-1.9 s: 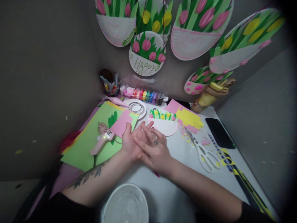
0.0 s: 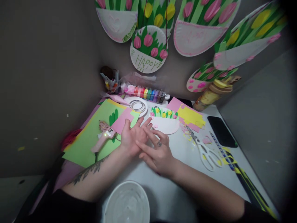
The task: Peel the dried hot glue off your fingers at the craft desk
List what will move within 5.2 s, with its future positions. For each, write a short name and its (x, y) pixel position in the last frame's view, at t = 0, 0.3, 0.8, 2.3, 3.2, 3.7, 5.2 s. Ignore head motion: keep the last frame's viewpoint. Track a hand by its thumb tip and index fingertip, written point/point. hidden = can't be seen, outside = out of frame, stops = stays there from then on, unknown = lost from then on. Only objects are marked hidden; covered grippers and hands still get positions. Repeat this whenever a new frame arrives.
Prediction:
small pale pink clay-like bit: hidden hidden (139, 140) (143, 142) (153, 132) (153, 132) hidden
left hand: (128, 119)/(144, 116) (128, 118)/(144, 116) (127, 118)/(144, 116) (131, 120)/(147, 120) (150, 136)/(154, 130) (150, 135)/(155, 130) (143, 134)/(144, 134)
right hand: (141, 152)/(137, 141) (140, 155)/(137, 142) (141, 152)/(139, 141) (145, 141)/(143, 141) (152, 134)/(153, 135) (153, 135)/(153, 135) outside/(122, 168)

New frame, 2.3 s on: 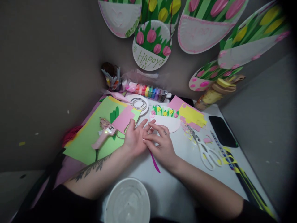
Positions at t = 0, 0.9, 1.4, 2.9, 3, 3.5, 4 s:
white lidded drink cup with green logo: (128, 203) (128, 203) (128, 203) (128, 203) (126, 200) (144, 186) hidden
small pale pink clay-like bit: (144, 140) (153, 130) (154, 130) hidden hidden hidden hidden
left hand: (132, 118)/(148, 118) (151, 134)/(155, 128) (151, 133)/(156, 128) (144, 132)/(145, 132) stops
right hand: (146, 138)/(144, 138) (153, 132)/(153, 133) (154, 133)/(154, 133) outside/(123, 165) outside/(119, 171) (138, 198)/(131, 169) unknown

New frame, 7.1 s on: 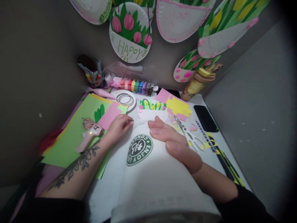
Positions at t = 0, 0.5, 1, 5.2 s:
white lidded drink cup with green logo: hidden hidden (139, 140) outside

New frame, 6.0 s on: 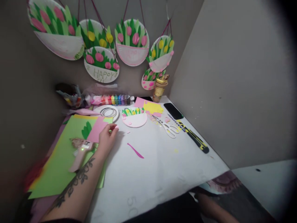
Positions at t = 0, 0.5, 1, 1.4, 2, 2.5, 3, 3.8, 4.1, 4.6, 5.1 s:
small pale pink clay-like bit: (117, 126) (124, 129) (121, 129) (122, 130) (122, 131) (121, 131) (121, 131) (121, 128) (119, 127) hidden hidden
left hand: (118, 127)/(117, 126) (120, 129)/(122, 130) (120, 130)/(121, 131) (122, 130)/(122, 131) (122, 132)/(123, 131) (122, 131)/(122, 132) (121, 131)/(122, 133) (123, 129)/(126, 130) (121, 127)/(123, 130) (119, 126)/(119, 131) (123, 128)/(125, 132)

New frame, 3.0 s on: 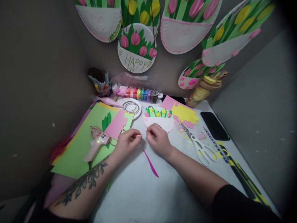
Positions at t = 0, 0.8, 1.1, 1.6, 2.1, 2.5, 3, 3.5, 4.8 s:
left hand: (140, 136)/(141, 137) (142, 135)/(145, 135) (141, 132)/(142, 134) (139, 130)/(138, 135) (143, 134)/(144, 138) (127, 126)/(142, 125) (125, 135)/(145, 130) (117, 148)/(137, 136) (116, 148)/(136, 136)
right hand: (150, 132)/(148, 134) (146, 134)/(141, 133) (146, 136)/(139, 129) (146, 136)/(141, 128) (145, 136)/(140, 134) (138, 146)/(134, 146) (151, 168)/(138, 154) (147, 183)/(130, 168) (148, 182)/(132, 161)

